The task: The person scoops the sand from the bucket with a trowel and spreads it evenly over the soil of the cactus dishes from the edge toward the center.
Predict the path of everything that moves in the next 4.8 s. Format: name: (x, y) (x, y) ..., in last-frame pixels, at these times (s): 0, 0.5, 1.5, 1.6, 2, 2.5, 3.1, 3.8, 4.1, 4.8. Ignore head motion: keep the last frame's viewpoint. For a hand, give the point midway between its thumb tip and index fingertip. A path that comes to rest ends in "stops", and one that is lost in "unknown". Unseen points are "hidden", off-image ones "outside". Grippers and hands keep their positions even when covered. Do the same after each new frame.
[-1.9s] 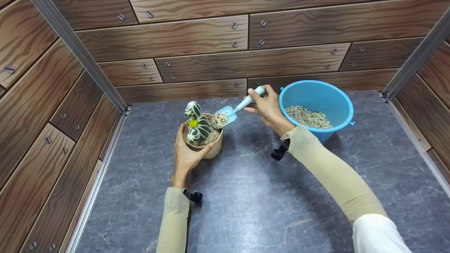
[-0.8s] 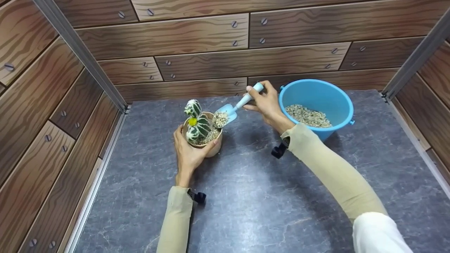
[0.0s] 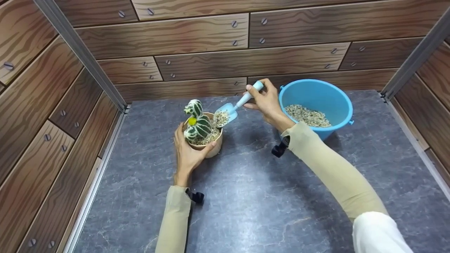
light blue plastic trowel: (237, 105) (236, 105) (235, 103) (235, 104) (235, 103) (234, 102) (233, 104) (245, 96) (254, 91) (267, 83)
left hand: (207, 136) (208, 136) (206, 136) (206, 136) (205, 136) (206, 136) (205, 136) (203, 137) (203, 137) (195, 133)
right hand: (256, 92) (253, 91) (253, 89) (253, 89) (253, 89) (250, 88) (248, 89) (263, 82) (275, 77) (291, 68)

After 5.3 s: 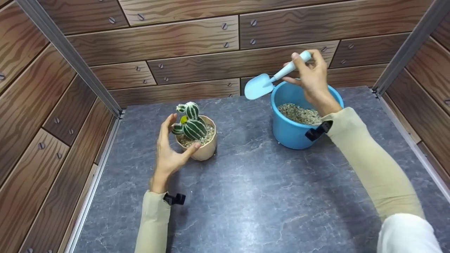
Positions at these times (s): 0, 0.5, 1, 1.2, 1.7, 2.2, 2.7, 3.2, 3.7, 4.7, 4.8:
light blue plastic trowel: (276, 77) (291, 77) (300, 77) (303, 78) (307, 78) (301, 82) (300, 86) (298, 88) (294, 90) (296, 93) (297, 93)
left hand: (194, 132) (213, 133) (237, 125) (246, 123) (267, 116) (285, 109) (289, 110) (288, 111) unknown
right hand: (299, 63) (315, 62) (326, 62) (328, 62) (331, 61) (312, 67) (303, 76) (300, 79) (298, 81) (308, 78) (309, 78)

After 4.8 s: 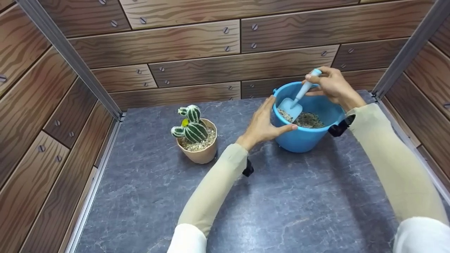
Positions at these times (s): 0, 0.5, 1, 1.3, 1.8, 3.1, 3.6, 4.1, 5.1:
light blue plastic trowel: (298, 97) (303, 100) (304, 102) (306, 101) (308, 100) (299, 95) (288, 95) (274, 94) (252, 96)
right hand: (310, 81) (317, 84) (319, 87) (321, 86) (326, 85) (320, 81) (310, 81) (296, 80) (276, 82)

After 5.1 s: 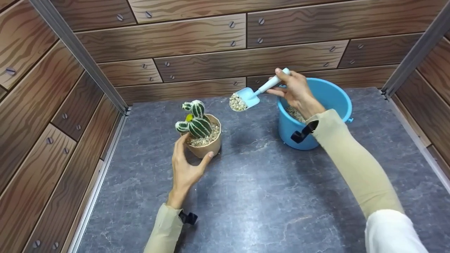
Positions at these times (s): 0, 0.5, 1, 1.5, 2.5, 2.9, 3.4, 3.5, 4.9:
light blue plastic trowel: (257, 92) (249, 95) (243, 98) (237, 101) (236, 104) stops
left hand: (208, 145) (200, 143) (204, 138) stops
right hand: (282, 78) (272, 81) (265, 83) (259, 86) (254, 89) (255, 88) (253, 87) stops

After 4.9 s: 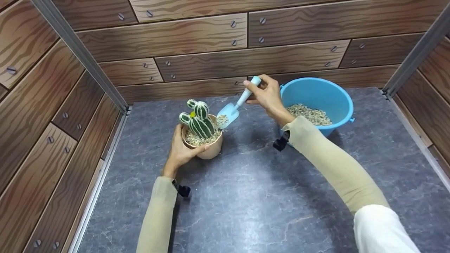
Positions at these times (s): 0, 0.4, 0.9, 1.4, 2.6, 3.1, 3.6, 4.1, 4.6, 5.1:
light blue plastic trowel: (238, 105) (237, 105) (237, 105) (234, 106) (255, 91) (284, 72) (298, 71) (309, 73) (314, 78) (310, 87)
left hand: (206, 136) (206, 136) (205, 135) (203, 135) (193, 135) (204, 136) (218, 139) (235, 139) (260, 130) (279, 125)
right hand: (253, 89) (253, 89) (251, 90) (246, 91) (272, 73) (304, 54) (320, 54) (331, 56) (329, 63) (311, 80)

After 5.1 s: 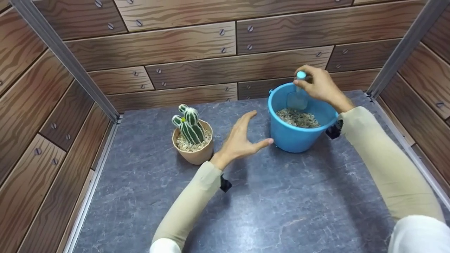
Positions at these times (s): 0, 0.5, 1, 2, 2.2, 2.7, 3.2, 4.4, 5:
light blue plastic trowel: (298, 91) (300, 92) (300, 95) (301, 98) (300, 98) (299, 100) (303, 100) (311, 106) (312, 103)
left hand: (270, 128) (283, 118) (286, 116) stops
right hand: (298, 84) (300, 85) (302, 88) (302, 90) (300, 93) (300, 93) (307, 90) (322, 90) (328, 88)

